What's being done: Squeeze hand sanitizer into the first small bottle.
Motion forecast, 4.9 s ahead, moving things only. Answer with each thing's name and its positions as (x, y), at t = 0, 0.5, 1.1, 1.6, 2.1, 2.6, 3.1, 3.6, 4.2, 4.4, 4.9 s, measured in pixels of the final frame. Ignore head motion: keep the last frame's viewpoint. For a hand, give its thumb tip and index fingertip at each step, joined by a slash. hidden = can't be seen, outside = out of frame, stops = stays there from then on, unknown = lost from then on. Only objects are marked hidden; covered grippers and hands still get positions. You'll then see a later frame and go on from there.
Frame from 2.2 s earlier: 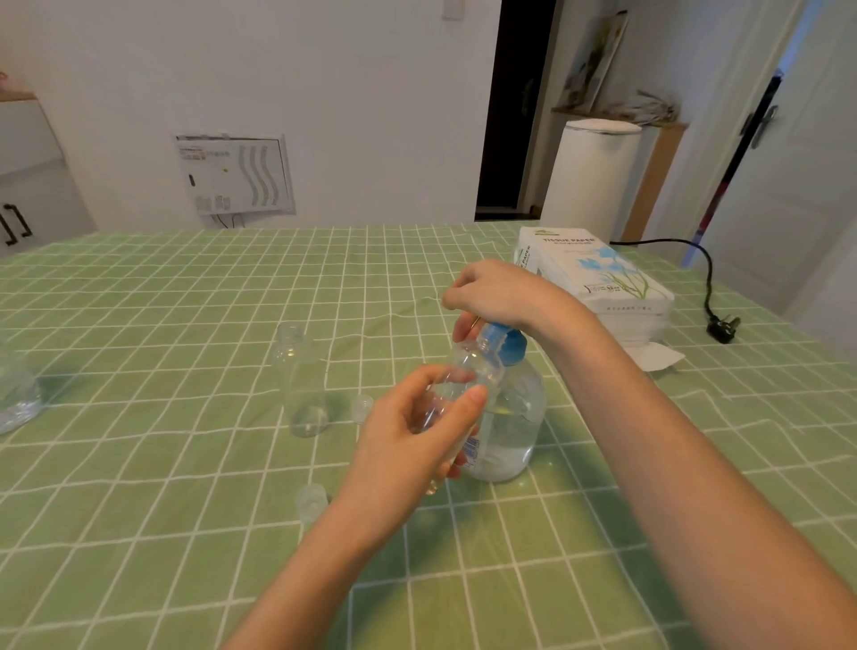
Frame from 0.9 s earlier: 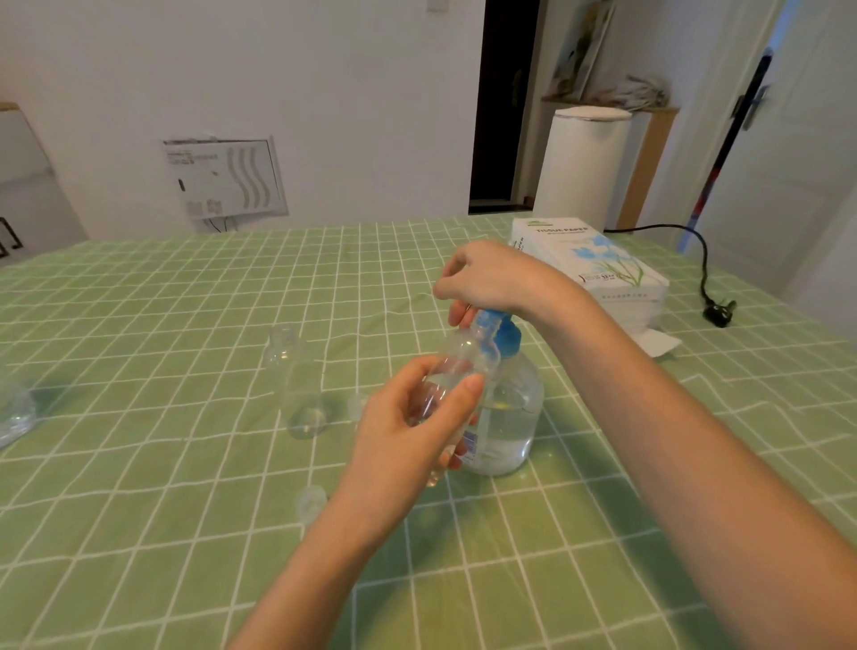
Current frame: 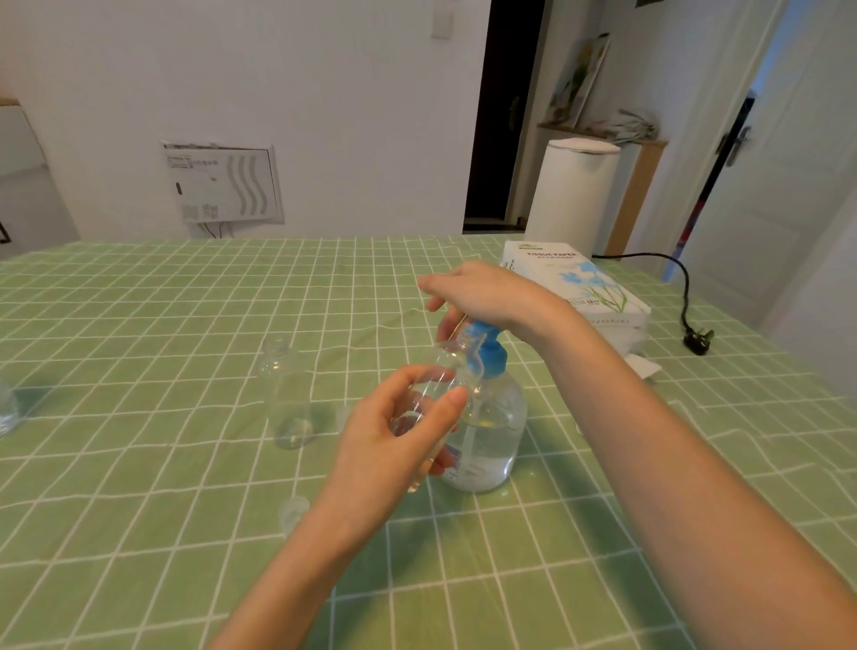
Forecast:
right hand: (417, 282)/(426, 312) (430, 315)/(430, 327) (428, 308)/(435, 314) (436, 299)/(440, 301) (422, 314)/(436, 315) (418, 305)/(430, 308) (422, 301)/(432, 305) (414, 315)/(434, 315) (421, 311)/(434, 317) (423, 308)/(434, 314) (432, 308)/(439, 310)

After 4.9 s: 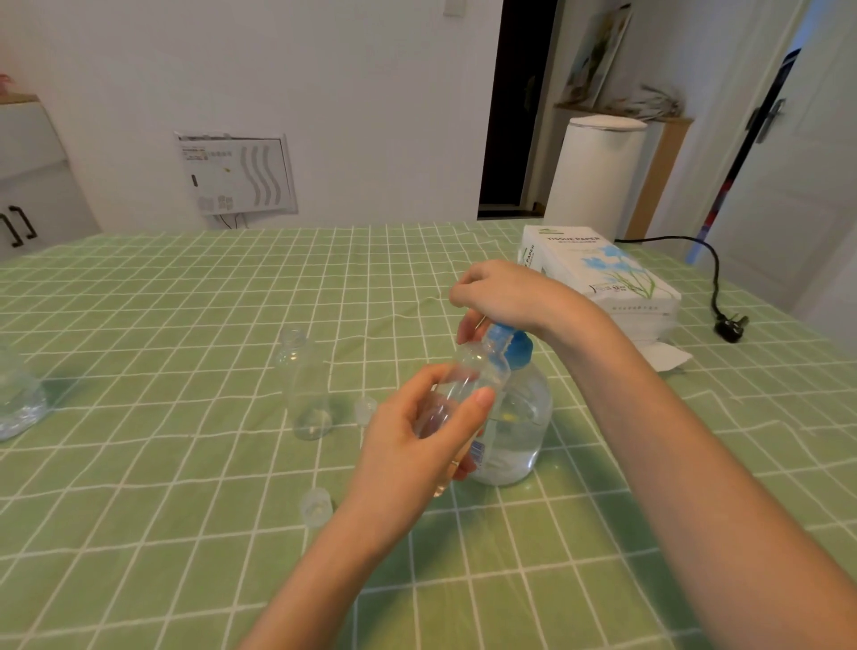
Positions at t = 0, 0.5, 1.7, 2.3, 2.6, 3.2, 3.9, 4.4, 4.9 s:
right hand: (452, 296)/(458, 298) (449, 283)/(453, 287) (448, 297)/(453, 299) (444, 306)/(454, 304) (445, 283)/(452, 286) (443, 287)/(449, 293) (445, 278)/(451, 285) (447, 298)/(451, 307) (436, 252)/(444, 268)

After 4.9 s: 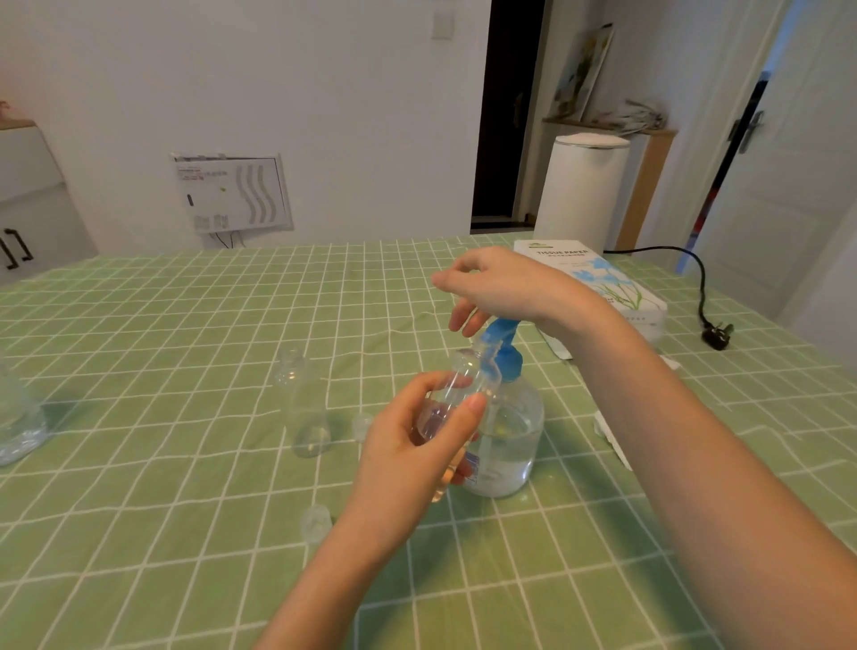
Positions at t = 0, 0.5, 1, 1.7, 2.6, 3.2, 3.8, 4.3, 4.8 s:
right hand: (428, 272)/(437, 286) (442, 296)/(437, 333) (433, 274)/(448, 305) (440, 307)/(442, 338) (439, 307)/(447, 328) (444, 323)/(440, 337) (446, 314)/(451, 318) (446, 300)/(452, 308) (433, 324)/(448, 326)

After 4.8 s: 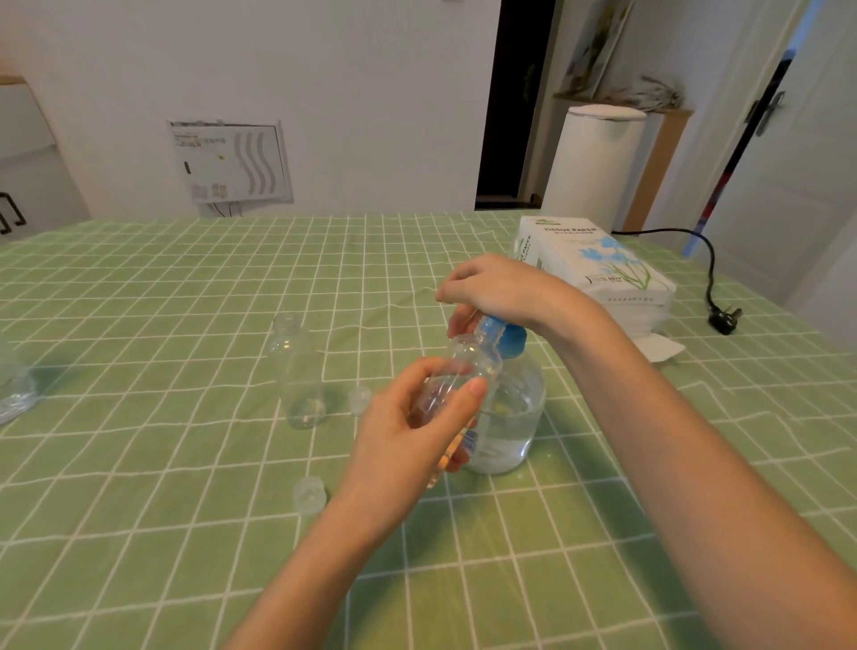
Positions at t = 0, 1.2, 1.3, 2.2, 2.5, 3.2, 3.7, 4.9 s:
right hand: (435, 296)/(450, 299) (444, 278)/(448, 283) (445, 286)/(451, 289) (445, 291)/(452, 295) (451, 276)/(459, 286) (423, 230)/(438, 288) (423, 223)/(439, 274) (413, 251)/(440, 278)

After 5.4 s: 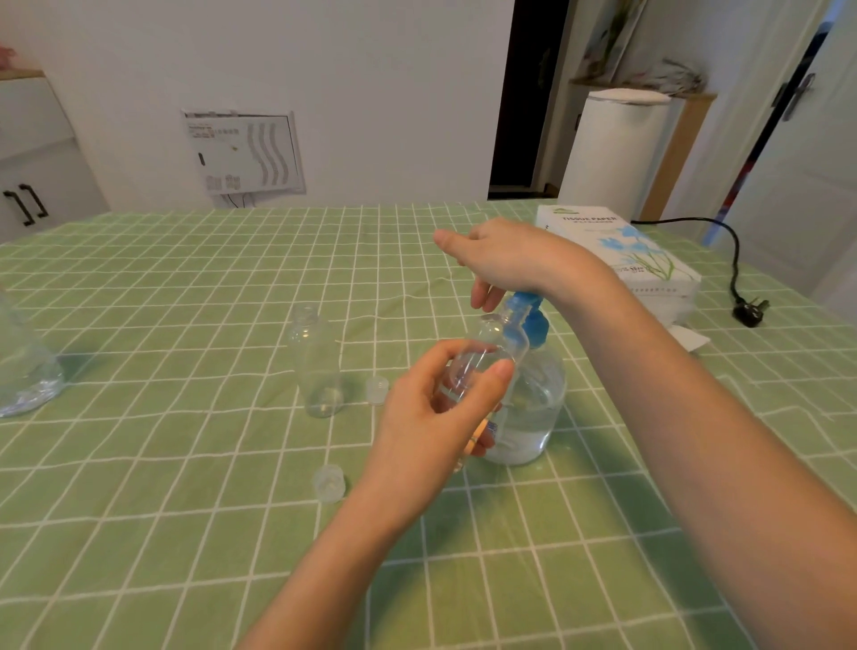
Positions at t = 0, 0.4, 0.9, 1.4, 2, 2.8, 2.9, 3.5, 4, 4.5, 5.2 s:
right hand: (433, 226)/(457, 261) (434, 239)/(457, 270) (433, 237)/(456, 267) (435, 223)/(454, 253) (439, 237)/(460, 262) (435, 232)/(458, 257) (436, 227)/(456, 254) (445, 254)/(457, 274) (444, 258)/(458, 279) (439, 240)/(459, 263) (442, 256)/(453, 293)

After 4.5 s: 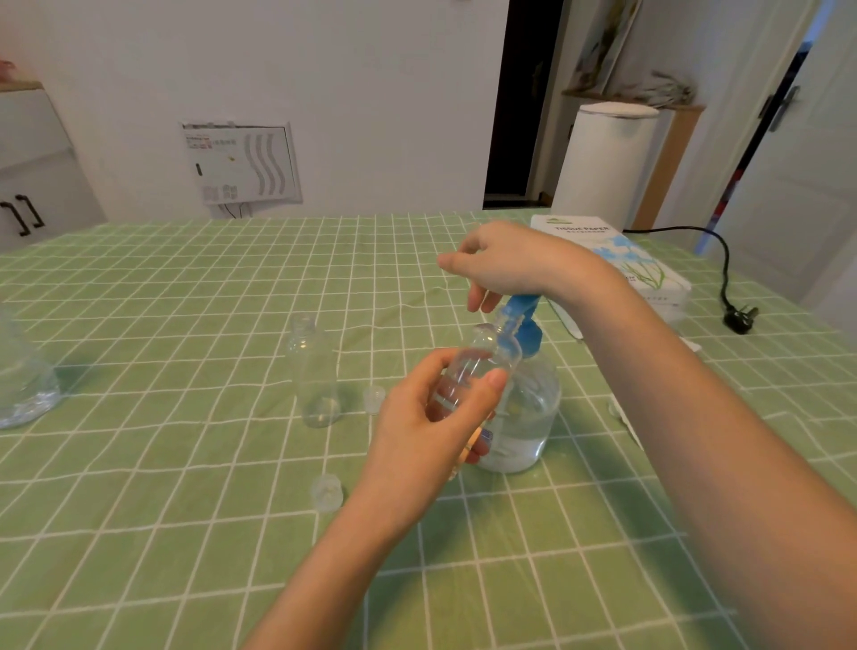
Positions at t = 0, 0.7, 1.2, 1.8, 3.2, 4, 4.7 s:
left hand: (509, 378)/(509, 358) (510, 387)/(510, 373) (510, 388)/(508, 376) (512, 381)/(509, 368) stops
right hand: (435, 252)/(454, 273) (437, 267)/(449, 303) (436, 265)/(447, 306) (435, 258)/(446, 297) (445, 252)/(457, 285) stops

